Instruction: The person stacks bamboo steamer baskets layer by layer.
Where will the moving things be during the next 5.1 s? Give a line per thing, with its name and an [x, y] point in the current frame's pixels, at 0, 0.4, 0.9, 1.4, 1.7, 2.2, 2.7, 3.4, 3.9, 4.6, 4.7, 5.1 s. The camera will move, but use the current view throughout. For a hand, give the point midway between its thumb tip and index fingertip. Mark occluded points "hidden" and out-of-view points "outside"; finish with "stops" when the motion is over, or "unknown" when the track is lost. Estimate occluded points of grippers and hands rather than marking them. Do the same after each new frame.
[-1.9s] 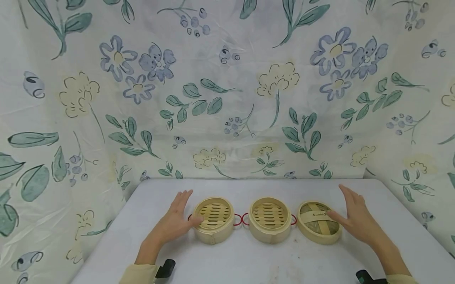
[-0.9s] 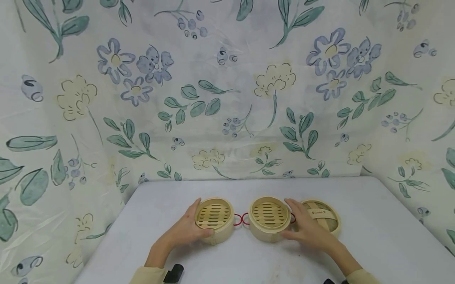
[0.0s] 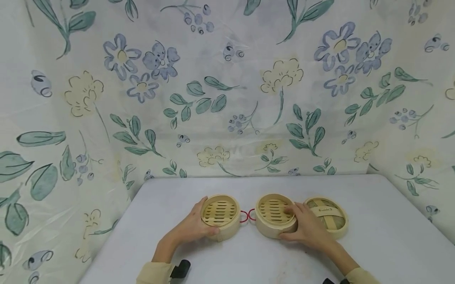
bamboo steamer basket with red handles: [275, 215] [275, 213] [274, 212] [267, 206] [255, 203] [233, 205] [223, 205] [219, 204] stops
right hand: [268, 220] [268, 220] [267, 217] [261, 213] [249, 210] [229, 211] [219, 211] [215, 210] [214, 209] [211, 210] [211, 210] [221, 205]

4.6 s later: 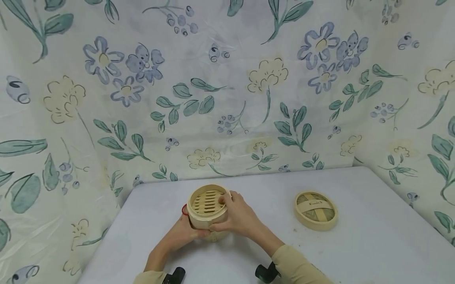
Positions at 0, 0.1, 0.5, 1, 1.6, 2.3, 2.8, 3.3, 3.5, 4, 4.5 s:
right hand: [204, 212] [204, 212] [213, 206] [263, 194] [300, 200] [299, 209] [299, 210] [299, 209] [299, 208] [298, 207] [295, 202]

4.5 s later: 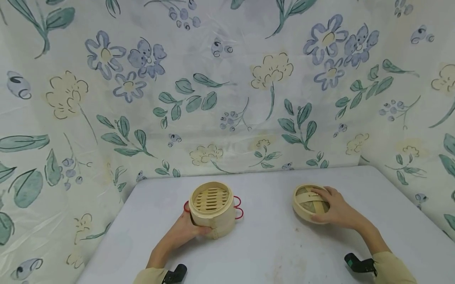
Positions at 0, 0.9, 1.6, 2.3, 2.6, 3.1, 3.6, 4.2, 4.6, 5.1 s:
woven bamboo steamer lid: [313, 204] [304, 200] [279, 194] [263, 190] [256, 189] [247, 185] [231, 186] [210, 193] stops
right hand: [298, 202] [287, 198] [264, 193] [249, 190] [242, 189] [233, 184] [217, 185] [197, 191] stops

